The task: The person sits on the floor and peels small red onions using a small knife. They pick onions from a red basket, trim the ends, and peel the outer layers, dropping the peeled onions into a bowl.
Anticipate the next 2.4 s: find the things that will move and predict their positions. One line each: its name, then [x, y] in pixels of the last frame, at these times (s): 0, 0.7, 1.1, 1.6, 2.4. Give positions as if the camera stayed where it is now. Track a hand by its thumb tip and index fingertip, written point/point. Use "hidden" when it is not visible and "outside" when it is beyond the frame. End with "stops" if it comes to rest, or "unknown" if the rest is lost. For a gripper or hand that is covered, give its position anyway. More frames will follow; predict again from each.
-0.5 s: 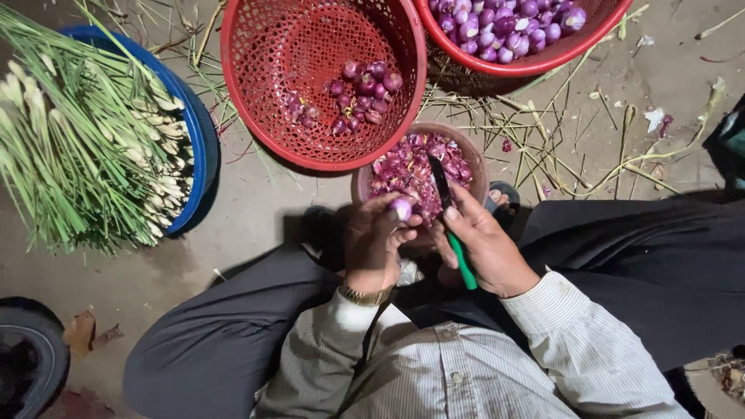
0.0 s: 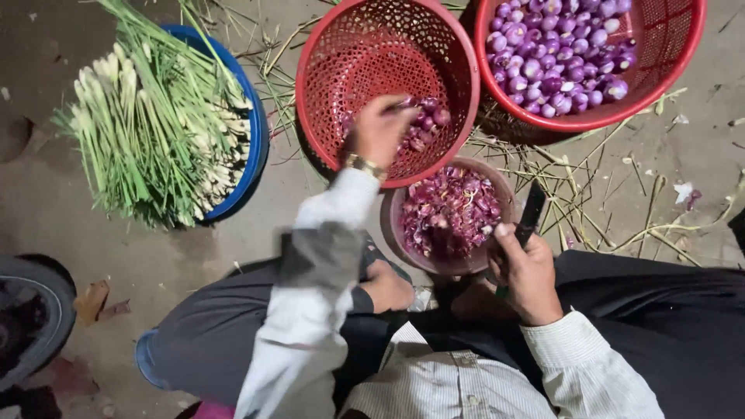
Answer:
small knife with green handle: [521, 235] [485, 246] [481, 270] [467, 270] [466, 260]
left hand: [420, 115]/[407, 101] [417, 158]/[409, 139] [450, 253]/[440, 220] [441, 259]/[429, 230] [452, 254]/[433, 236]
right hand: [506, 223]/[503, 245] [474, 238]/[476, 203] [477, 272]/[465, 224] [466, 283]/[451, 238] [466, 261]/[456, 237]

